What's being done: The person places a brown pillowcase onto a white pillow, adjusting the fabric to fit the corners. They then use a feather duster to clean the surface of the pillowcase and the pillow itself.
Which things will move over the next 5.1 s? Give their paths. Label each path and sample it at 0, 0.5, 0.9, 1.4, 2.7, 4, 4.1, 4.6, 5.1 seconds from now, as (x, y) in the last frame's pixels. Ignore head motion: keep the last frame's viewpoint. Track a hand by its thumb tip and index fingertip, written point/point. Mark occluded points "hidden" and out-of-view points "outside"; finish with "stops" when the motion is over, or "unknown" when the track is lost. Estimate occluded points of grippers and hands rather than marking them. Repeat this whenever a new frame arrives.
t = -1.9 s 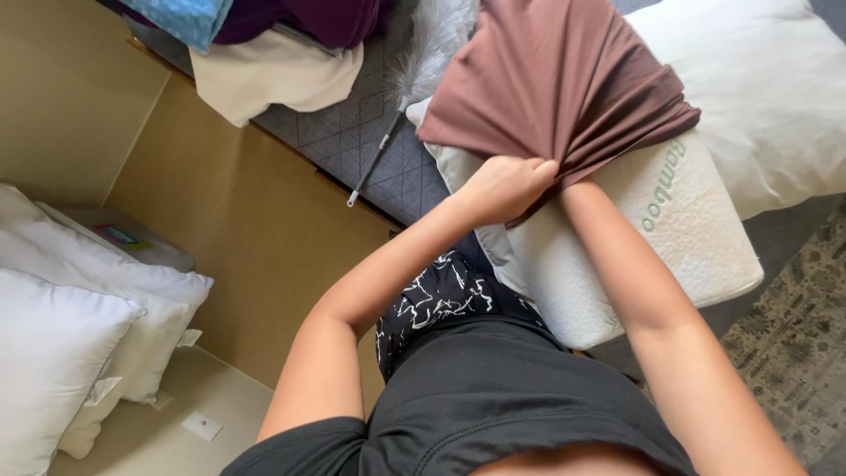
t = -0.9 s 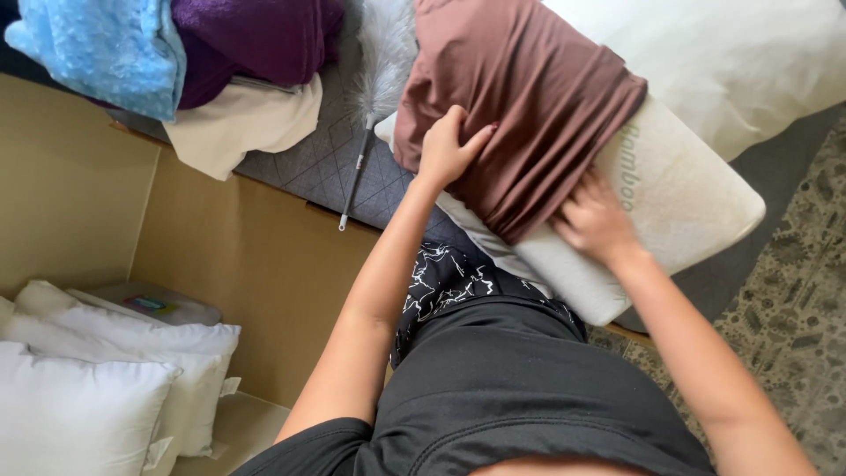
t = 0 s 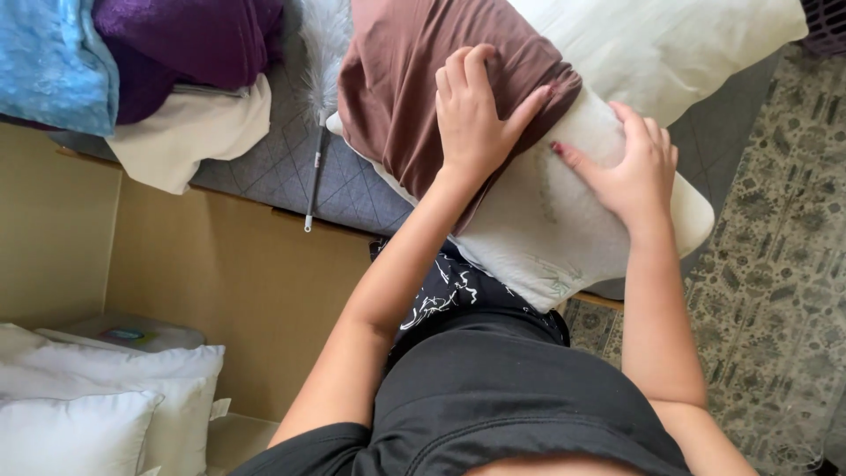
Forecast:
brown pillowcase: (436, 93) (425, 87) (414, 83) (417, 69) (416, 76) (444, 156) (449, 154) (445, 131) (454, 163)
white bamboo foam pillow: (535, 172) (535, 175) (526, 185) (539, 197) (589, 181) (579, 207) (577, 206) (582, 213) (588, 206)
left hand: (546, 93)/(491, 51) (516, 87)/(498, 98) (518, 77)/(513, 85) (588, 138)/(563, 141) (556, 135)/(562, 129) (502, 91)/(480, 93) (517, 106)/(498, 106) (547, 127)/(515, 124) (506, 107)/(485, 104)
right hand: (557, 152)/(614, 105) (531, 176)/(574, 118) (548, 162)/(536, 139) (528, 185)/(529, 183) (516, 147)/(520, 119) (442, 185)/(469, 133) (436, 188)/(462, 128) (464, 184)/(482, 131) (477, 181)/(485, 138)

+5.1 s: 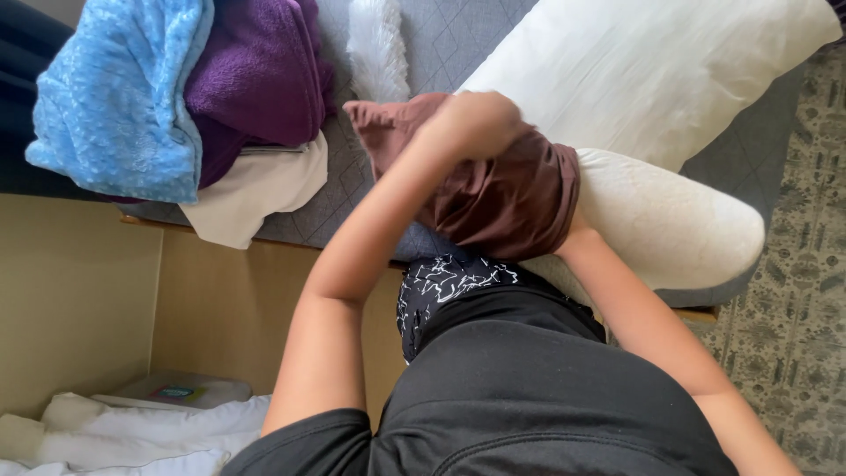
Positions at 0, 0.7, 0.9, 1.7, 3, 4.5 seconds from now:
brown pillowcase: (478, 185) (439, 192) (454, 197) (485, 162) (488, 122) (519, 110)
white bamboo foam pillow: (619, 212) (592, 208) (603, 214) (631, 230) (618, 190) (654, 129)
left hand: (524, 126)/(502, 127) (443, 123)/(418, 139) (483, 121)/(456, 134) (601, 166)/(566, 167) (520, 156)/(506, 156) (410, 34)/(416, 44)
right hand: (503, 200)/(506, 159) (455, 211)/(464, 172) (462, 217)/(471, 184) (478, 225)/(486, 162) (521, 139)/(529, 113) (614, 74)/(601, 59)

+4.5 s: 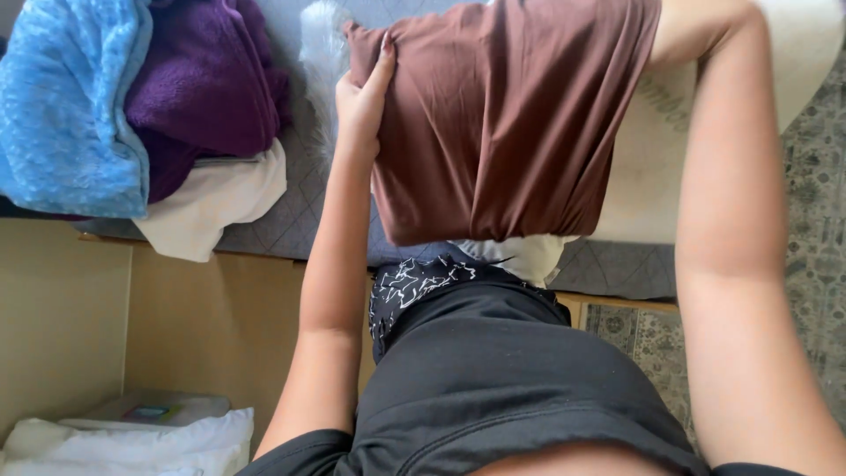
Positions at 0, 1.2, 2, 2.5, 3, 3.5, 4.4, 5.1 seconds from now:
brown pillowcase: (502, 119) (472, 121) (469, 118) (456, 119) (452, 118) (458, 109) (527, 65) (433, 132)
white bamboo foam pillow: (634, 132) (595, 108) (581, 120) (578, 117) (561, 118) (582, 112) hidden (543, 107)
left hand: (390, 51)/(397, 60) (398, 168)/(399, 179) (381, 147)/(378, 152) (339, 81)/(350, 92) (345, 37)/(351, 62) (379, 46)/(372, 35) (334, 138)/(304, 124) (438, 200)/(396, 150)
right hand: (592, 80)/(579, 65) (607, 164)/(604, 170) (602, 179)/(597, 186) (553, 33)/(535, 56) (523, 15)/(511, 25) (556, 75)/(563, 83) (724, 75)/(724, 90) (548, 195)/(551, 194)

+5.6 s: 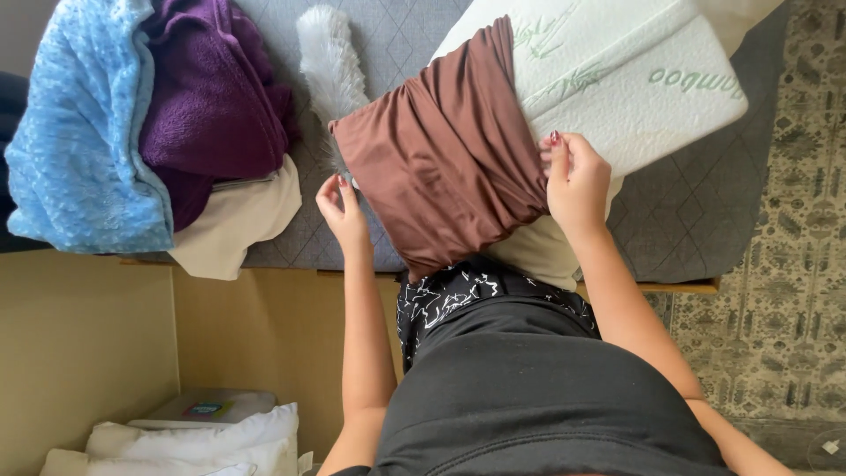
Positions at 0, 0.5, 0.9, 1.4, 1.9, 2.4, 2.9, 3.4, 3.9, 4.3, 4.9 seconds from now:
brown pillowcase: (439, 159) (432, 152) (481, 145) (488, 158) (469, 148) (483, 135) (479, 163) (483, 209) (493, 222) (508, 223) (506, 224)
white bamboo foam pillow: (562, 106) (552, 107) (559, 124) (568, 134) (548, 123) (532, 119) (539, 147) (600, 146) (604, 149) (646, 145) (618, 147)
left hand: (347, 183)/(341, 180) (384, 194)/(388, 190) (358, 178)/(364, 181) (339, 177)/(369, 169) (355, 106)/(341, 105) (340, 115)/(331, 121) (332, 118)/(304, 103) (528, 130)/(547, 102) (522, 153)/(523, 142) (582, 155)/(577, 142) (518, 152)/(541, 150)
right hand: (556, 138)/(548, 141) (514, 158)/(523, 160) (677, 99)/(672, 109) (601, 67)/(602, 74) (537, 34)/(538, 42) (616, 1)/outside (583, 69)/(586, 58) (561, 143)/(563, 116) (574, 226)/(556, 180) (569, 205)/(553, 183) (608, 192)/(593, 179)

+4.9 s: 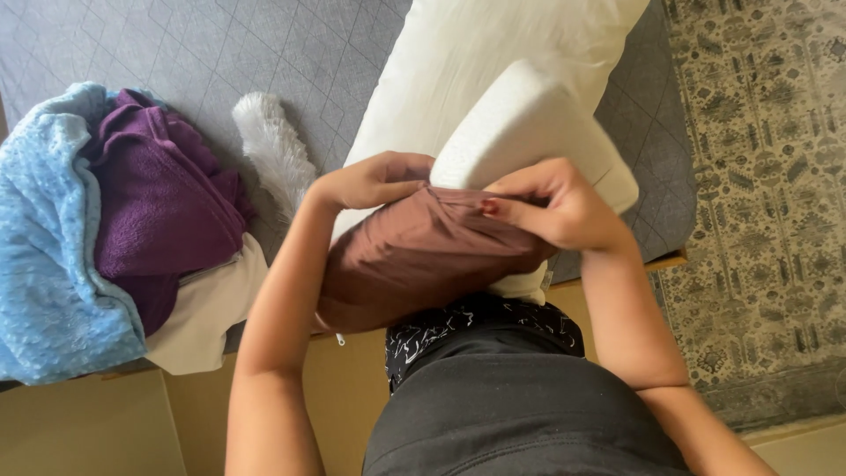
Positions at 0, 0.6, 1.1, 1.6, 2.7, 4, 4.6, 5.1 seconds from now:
brown pillowcase: (423, 258) (411, 281) (405, 268) (407, 286) (462, 305) (349, 138) (337, 143) (308, 162)
white bamboo foam pillow: (502, 165) (485, 168) (459, 161) (472, 178) (511, 242) (408, 167) (391, 182) (365, 191)
left hand: (423, 188)/(446, 180) (429, 209)/(418, 193) (399, 111)/(394, 126) (493, 119)/(515, 60) (471, 186)/(441, 188) (438, 171)/(429, 173) (381, 193)/(371, 194) (366, 168)/(363, 180)
right hand: (496, 211)/(482, 201) (552, 211)/(542, 200) (500, 241)/(493, 224) (477, 269)/(498, 247) (545, 160)/(548, 142) (475, 178)/(500, 165) (451, 154)/(458, 154) (388, 147)/(381, 124)

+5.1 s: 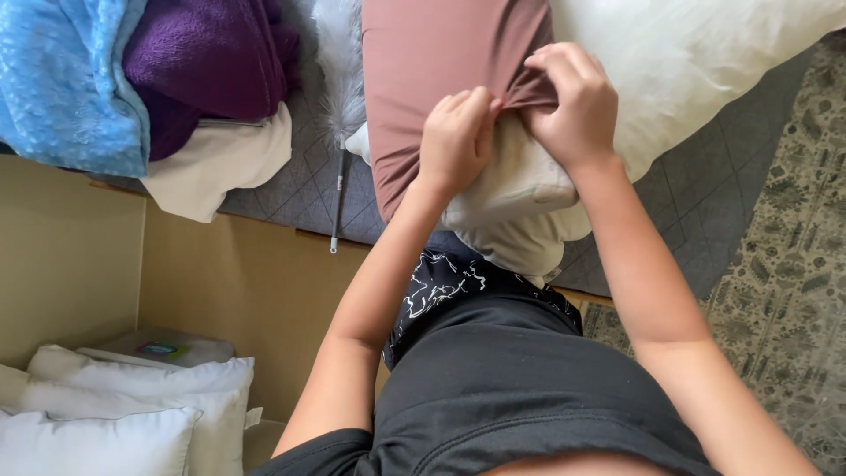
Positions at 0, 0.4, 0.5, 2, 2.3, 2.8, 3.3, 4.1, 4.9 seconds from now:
brown pillowcase: (436, 66) (457, 74) (460, 73) (498, 97) (486, 96) (490, 84) (481, 89) (479, 113) (473, 113)
white bamboo foam pillow: (476, 126) (475, 123) (477, 123) (496, 140) (485, 138) (479, 120) (471, 124) (472, 147) (468, 147)
left hand: (495, 102)/(484, 112) (546, 262)/(541, 167) (524, 225)/(539, 176) (546, 199)/(488, 141) (525, 159)/(467, 100) (531, 121)/(514, 71) (520, 121)/(506, 64) (516, 158)/(518, 126) (424, 156)/(413, 138)
right hand: (520, 92)/(530, 64) (559, 86)/(561, 69) (556, 92)/(559, 67) (556, 145)/(553, 133) (559, 154)/(550, 138) (582, 134)/(585, 108) (571, 169)/(580, 160) (558, 193)/(548, 179) (517, 179)/(513, 143)

